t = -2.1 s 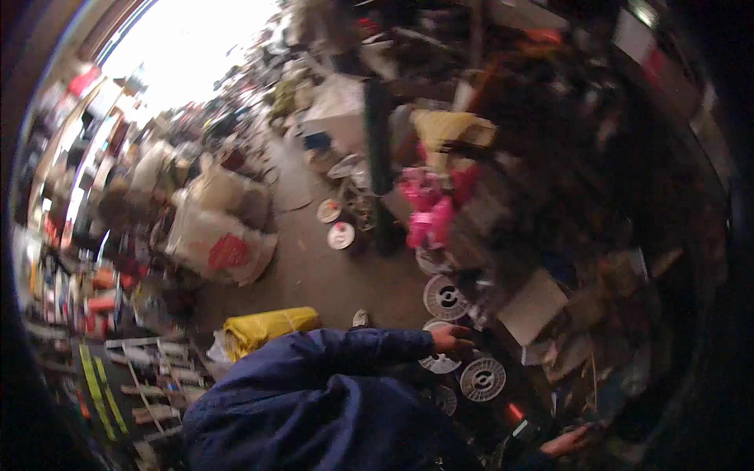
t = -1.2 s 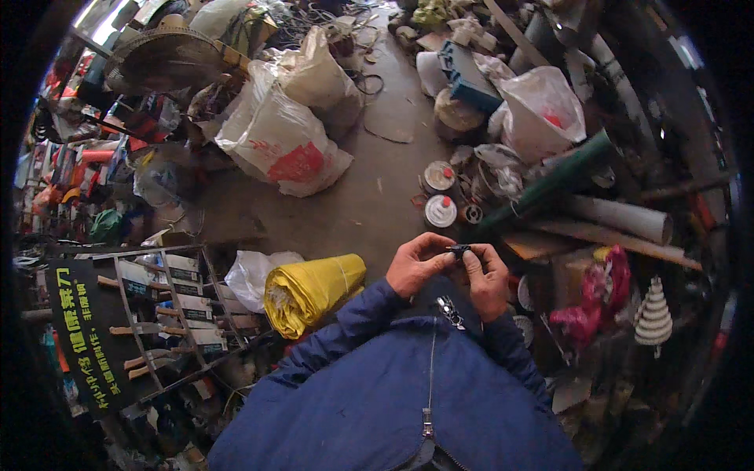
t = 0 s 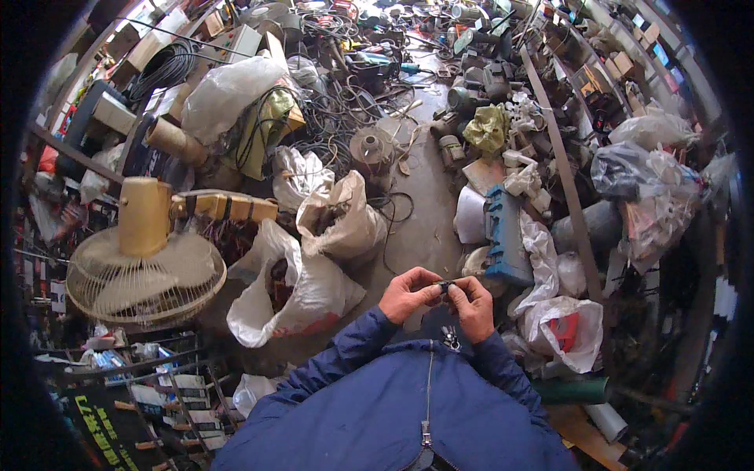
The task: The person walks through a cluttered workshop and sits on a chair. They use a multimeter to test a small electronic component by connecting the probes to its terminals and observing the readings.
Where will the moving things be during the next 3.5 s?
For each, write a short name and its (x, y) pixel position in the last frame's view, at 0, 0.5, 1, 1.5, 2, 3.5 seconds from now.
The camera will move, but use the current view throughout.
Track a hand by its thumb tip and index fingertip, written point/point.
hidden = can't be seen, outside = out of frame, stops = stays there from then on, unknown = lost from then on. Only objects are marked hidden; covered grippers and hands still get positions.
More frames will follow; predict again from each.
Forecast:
small black switch component: (444, 286) (429, 157) (450, 54) (451, 20) outside outside
left hand: (438, 288)/(439, 282) (424, 158)/(424, 159) (448, 54)/(448, 58) (449, 19)/(450, 22) outside outside
right hand: (451, 289)/(449, 289) (436, 156)/(434, 159) (456, 52)/(455, 54) (454, 19)/(453, 21) outside outside

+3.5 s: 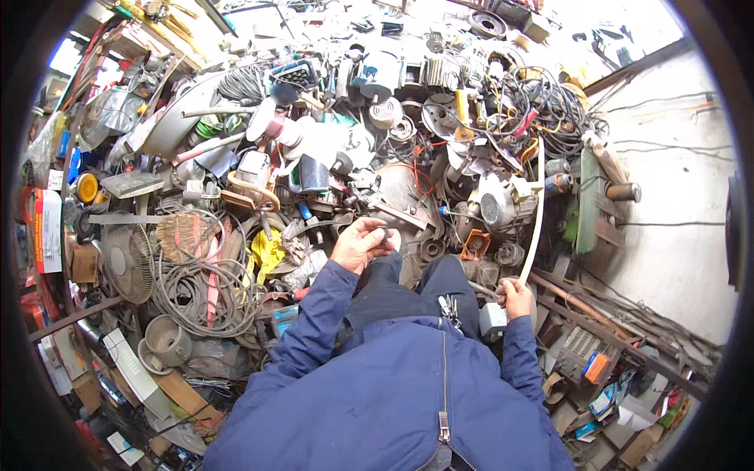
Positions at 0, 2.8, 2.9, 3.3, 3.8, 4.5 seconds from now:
small black switch component: (384, 238) hidden (318, 46) outside outside outside
left hand: (379, 230)/(382, 224) (300, 82)/(297, 83) (315, 43)/(311, 45) outside outside outside
right hand: (504, 281)/(501, 282) (496, 24)/(497, 27) (476, 1)/(477, 3) outside outside outside

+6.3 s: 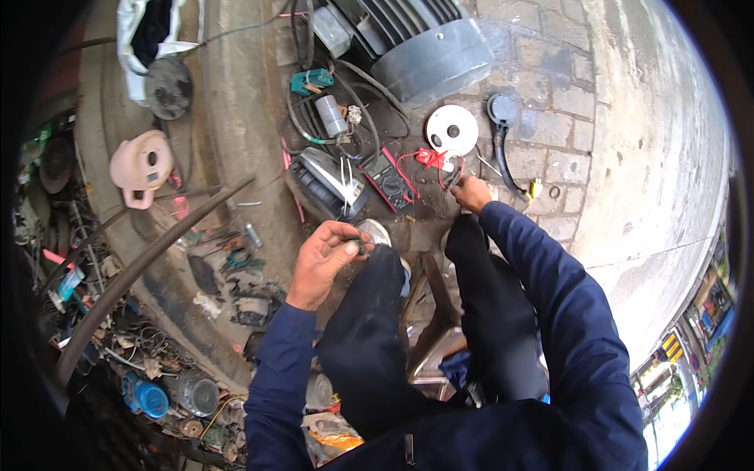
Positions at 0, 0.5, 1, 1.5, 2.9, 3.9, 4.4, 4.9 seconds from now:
small black switch component: (357, 245) hidden hidden hidden hidden (391, 228) stops
red multimeter probe: (424, 157) (424, 157) (437, 157) (441, 158) (416, 208) (420, 203) (416, 204) (410, 205)
black multimeter probe: (456, 179) (463, 163) (465, 165) (472, 172) (429, 212) (425, 210) (422, 211) (417, 213)
left hand: (352, 245)/(354, 232) (420, 219)/(418, 220) (429, 158)/(424, 156) (439, 163)/(434, 157) (415, 221)/(413, 220) (382, 224)/(395, 215) (378, 223)/(390, 213) (376, 222)/(387, 214)
right hand: (454, 189)/(461, 191) (451, 176)/(462, 178) (466, 170)/(471, 172) (466, 170)/(466, 170) (429, 213)/(426, 212) (420, 194)/(414, 198) (417, 195)/(412, 199) (415, 195)/(407, 200)

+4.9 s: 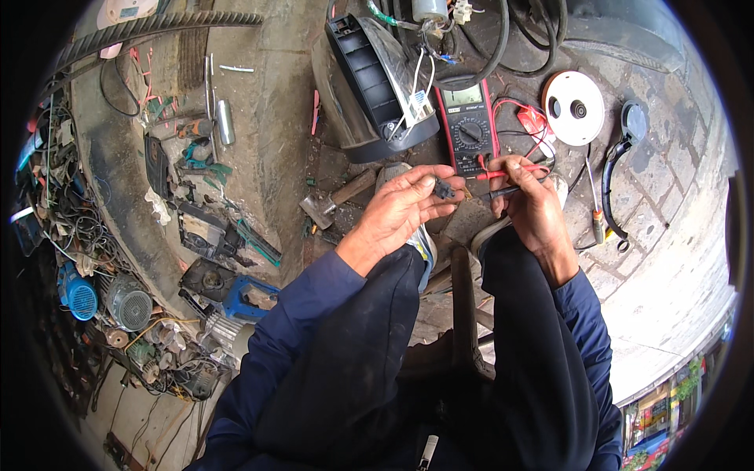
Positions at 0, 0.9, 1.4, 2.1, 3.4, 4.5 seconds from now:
black multimeter probe: (502, 192) (490, 192) (491, 192) (490, 192) (478, 194) (479, 192)
right hand: (513, 163)/(495, 164) (485, 170)/(477, 170) (482, 173)/(476, 176) stops

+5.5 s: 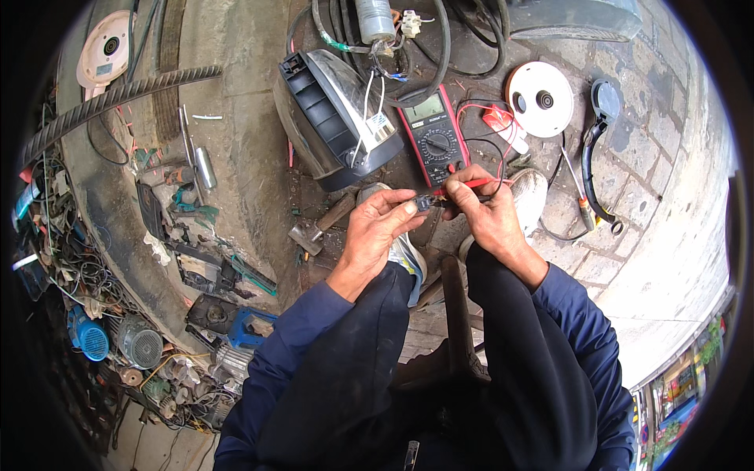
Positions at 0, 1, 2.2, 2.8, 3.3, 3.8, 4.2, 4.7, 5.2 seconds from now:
red multimeter probe: (464, 186) (465, 184) (459, 189) (459, 188) (456, 185) (448, 187) (447, 186) stops
left hand: (408, 205)/(410, 195) (401, 203)/(410, 196) (413, 207)/(414, 198) (412, 206)/(414, 197) (403, 205)/(413, 194) (397, 210)/(409, 194) (399, 208)/(412, 193) (422, 217)/(418, 194) (418, 215)/(412, 197)

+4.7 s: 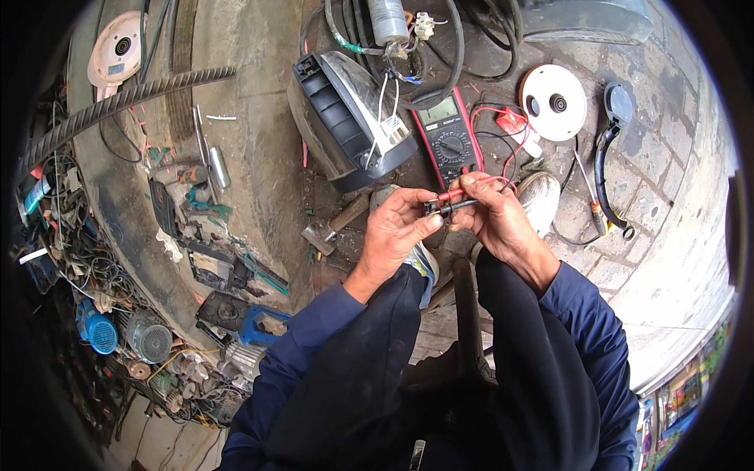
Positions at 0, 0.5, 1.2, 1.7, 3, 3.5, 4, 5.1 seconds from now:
small black switch component: (434, 208) (429, 207) (435, 213) (432, 219) (434, 215) (433, 217) (434, 219) (449, 212)
red multimeter probe: (461, 191) (455, 192) (449, 209) hidden hidden hidden hidden hidden
left hand: (435, 220)/(432, 196) (431, 217)/(426, 200) (434, 226)/(433, 205) (434, 230)/(420, 205) (434, 231)/(416, 205) (436, 233)/(419, 207) (437, 231)/(421, 210) (453, 226)/(440, 207)
right hand: (472, 177)/(458, 186) (471, 180)/(454, 190) (442, 228)/(442, 202) (444, 229)/(448, 221) (447, 224)/(451, 219) (446, 228)/(448, 221) (448, 226)/(449, 221) (457, 217)/(462, 206)

